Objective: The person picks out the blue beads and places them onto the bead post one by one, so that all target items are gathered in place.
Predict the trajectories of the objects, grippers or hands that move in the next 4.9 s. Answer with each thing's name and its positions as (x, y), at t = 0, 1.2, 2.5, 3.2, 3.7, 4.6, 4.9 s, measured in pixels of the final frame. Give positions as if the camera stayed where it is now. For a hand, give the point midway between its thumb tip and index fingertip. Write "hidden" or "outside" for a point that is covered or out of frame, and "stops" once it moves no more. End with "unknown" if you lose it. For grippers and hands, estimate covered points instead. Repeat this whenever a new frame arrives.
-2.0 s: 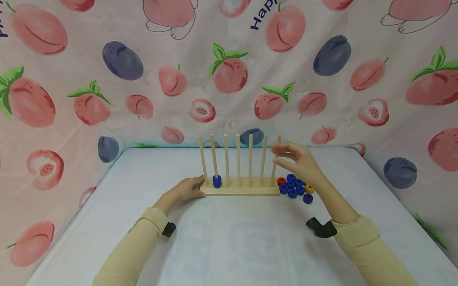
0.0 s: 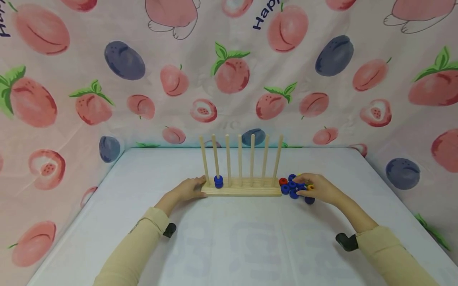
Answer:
blue bead: (302, 189) (302, 189) (301, 191) (298, 189) (292, 186) (279, 183) (275, 182)
right hand: (296, 187) (301, 191) (301, 193) (297, 191) (291, 185) (279, 183) (276, 182)

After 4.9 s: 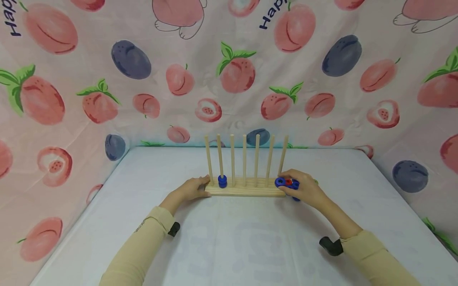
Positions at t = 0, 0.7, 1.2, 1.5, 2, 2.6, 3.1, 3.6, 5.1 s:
blue bead: (280, 183) (266, 179) (256, 178) (252, 176) (242, 174) (230, 165) (227, 156) (222, 148) (217, 132)
right hand: (280, 183) (266, 179) (256, 178) (251, 177) (242, 175) (230, 166) (227, 156) (224, 149) (218, 132)

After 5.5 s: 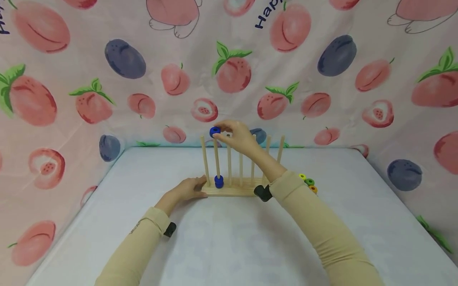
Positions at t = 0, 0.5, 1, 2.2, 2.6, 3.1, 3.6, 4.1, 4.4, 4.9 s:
blue bead: (215, 132) (219, 174) stops
right hand: (215, 132) (214, 133) (215, 133) (218, 132) (218, 134) (225, 136) (233, 142) (243, 149) (250, 150) (261, 156)

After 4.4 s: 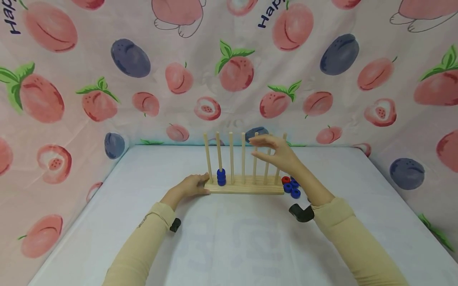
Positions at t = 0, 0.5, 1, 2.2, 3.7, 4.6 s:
right hand: (253, 148) (264, 153) (276, 158) (291, 177) (298, 190) (295, 194)

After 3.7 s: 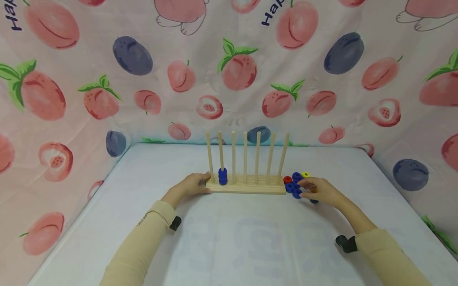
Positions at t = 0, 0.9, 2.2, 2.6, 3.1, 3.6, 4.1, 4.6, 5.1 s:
blue bead: (297, 194) (298, 193) (293, 192) (288, 193) (279, 191) (270, 190) (262, 188) (252, 186) (242, 180)
right hand: (300, 190) (297, 194) (294, 194) (289, 194) (281, 192) (270, 189) (262, 188) (252, 186) (242, 181)

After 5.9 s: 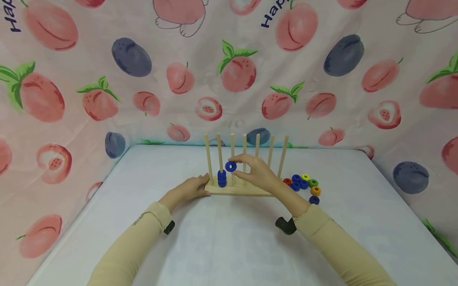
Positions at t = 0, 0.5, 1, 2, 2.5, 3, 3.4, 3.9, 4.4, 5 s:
blue bead: (230, 166) (225, 157) (222, 149) (218, 131) (218, 130) (218, 131) (218, 131) (217, 132) (222, 169) (222, 169)
right hand: (232, 167) (227, 157) (222, 151) (219, 131) stops

